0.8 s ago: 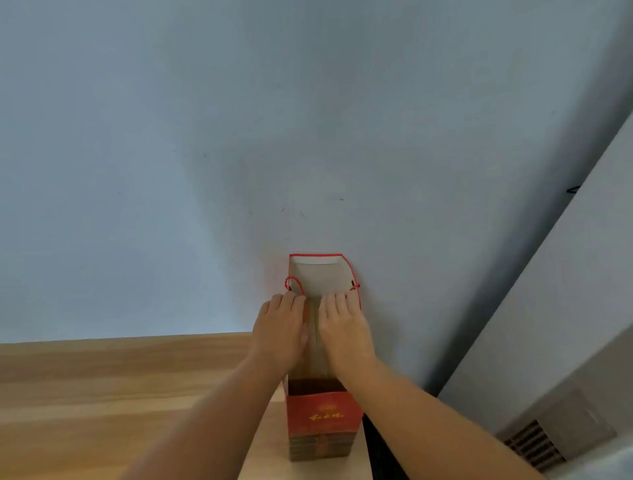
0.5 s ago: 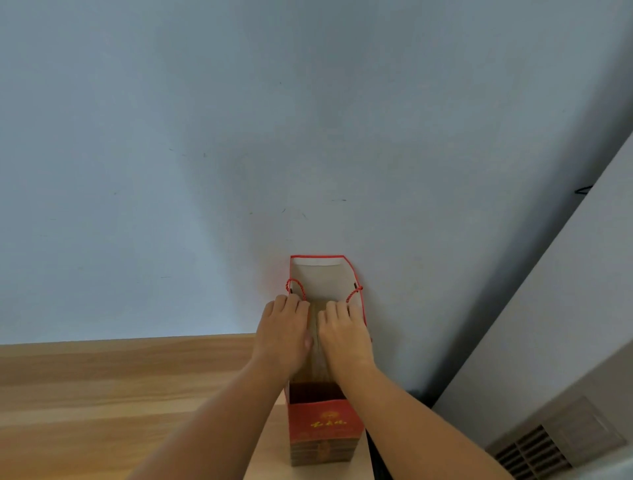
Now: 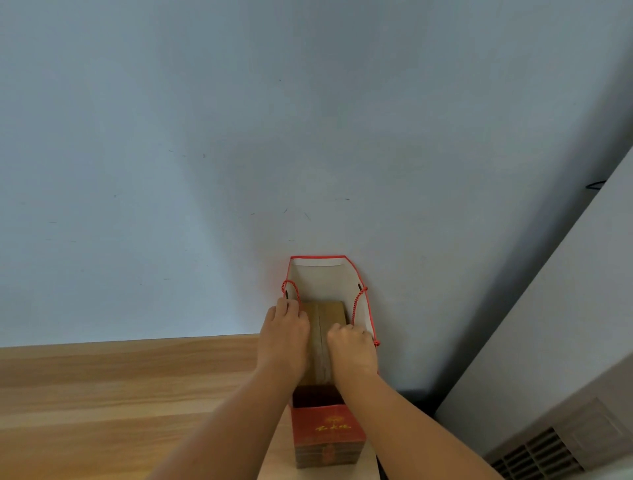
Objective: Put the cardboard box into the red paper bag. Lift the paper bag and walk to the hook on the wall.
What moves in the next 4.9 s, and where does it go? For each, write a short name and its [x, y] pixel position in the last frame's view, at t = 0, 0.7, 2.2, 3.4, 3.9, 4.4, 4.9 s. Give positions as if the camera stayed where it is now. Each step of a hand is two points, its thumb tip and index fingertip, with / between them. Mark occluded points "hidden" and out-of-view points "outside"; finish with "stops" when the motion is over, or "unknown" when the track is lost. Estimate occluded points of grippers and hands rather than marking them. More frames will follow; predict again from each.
brown cardboard box: [320, 343] [320, 343] [277, 382] outside hidden hidden hidden
red paper bag: [325, 386] [327, 383] [287, 412] outside hidden hidden hidden
left hand: [293, 340]/[296, 314] [318, 308]/[327, 300] [279, 313]/[290, 305] outside unknown
right hand: [348, 352]/[348, 337] [329, 324]/[325, 313] [293, 322]/[292, 312] outside unknown

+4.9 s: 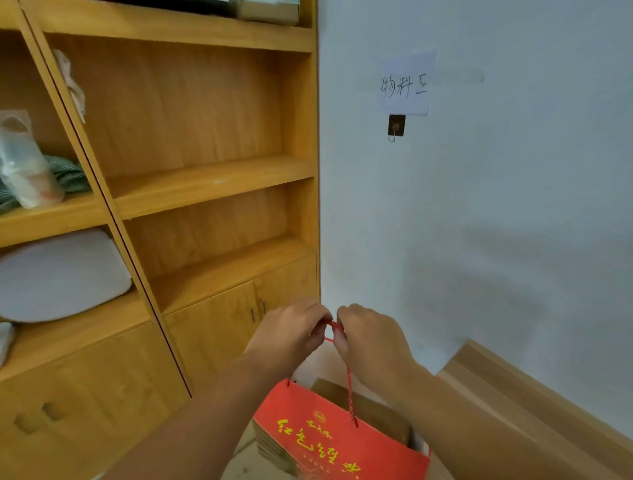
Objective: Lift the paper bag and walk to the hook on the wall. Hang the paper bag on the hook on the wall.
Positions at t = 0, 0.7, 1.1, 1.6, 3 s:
brown cardboard box: [366, 409] [284, 275] [298, 253] hidden hidden
red paper bag: [336, 433] [270, 286] [286, 263] [317, 232] [357, 184]
left hand: [322, 320]/[329, 319] [291, 242]/[293, 242] [305, 220]/[307, 220] [336, 187]/[338, 185] [379, 141]/[380, 140]
right hand: [336, 320]/[342, 324] [303, 263]/[303, 256] [310, 221]/[315, 225] [343, 187]/[345, 190] [386, 143]/[387, 144]

